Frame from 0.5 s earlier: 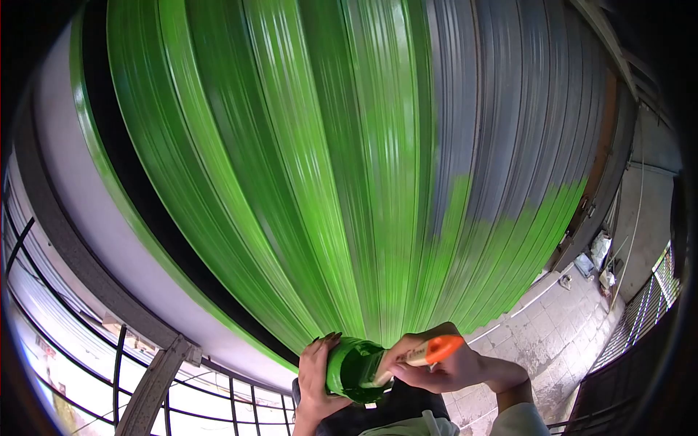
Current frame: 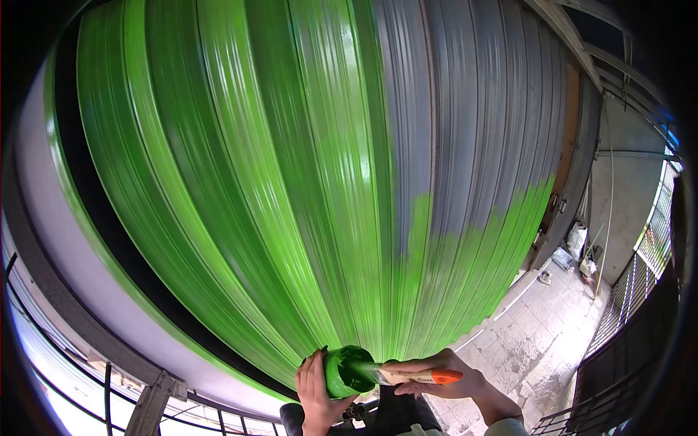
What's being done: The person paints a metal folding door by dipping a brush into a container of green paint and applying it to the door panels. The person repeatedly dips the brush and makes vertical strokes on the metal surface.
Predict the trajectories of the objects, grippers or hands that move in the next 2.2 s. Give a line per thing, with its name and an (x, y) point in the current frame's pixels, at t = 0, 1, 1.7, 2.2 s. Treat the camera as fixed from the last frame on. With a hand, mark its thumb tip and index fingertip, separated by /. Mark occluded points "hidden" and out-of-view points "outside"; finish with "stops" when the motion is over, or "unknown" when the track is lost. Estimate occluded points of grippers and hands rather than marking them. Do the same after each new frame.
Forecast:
green paint container: (349, 372) (361, 364) stops
paintbrush with orange-tipped handle: (401, 375) (399, 285) (405, 250) (404, 249)
left hand: (358, 387)/(319, 354) (378, 378)/(331, 347) stops
right hand: (401, 394)/(388, 367) (399, 289)/(398, 284) (399, 257)/(401, 251) (399, 250)/(400, 246)

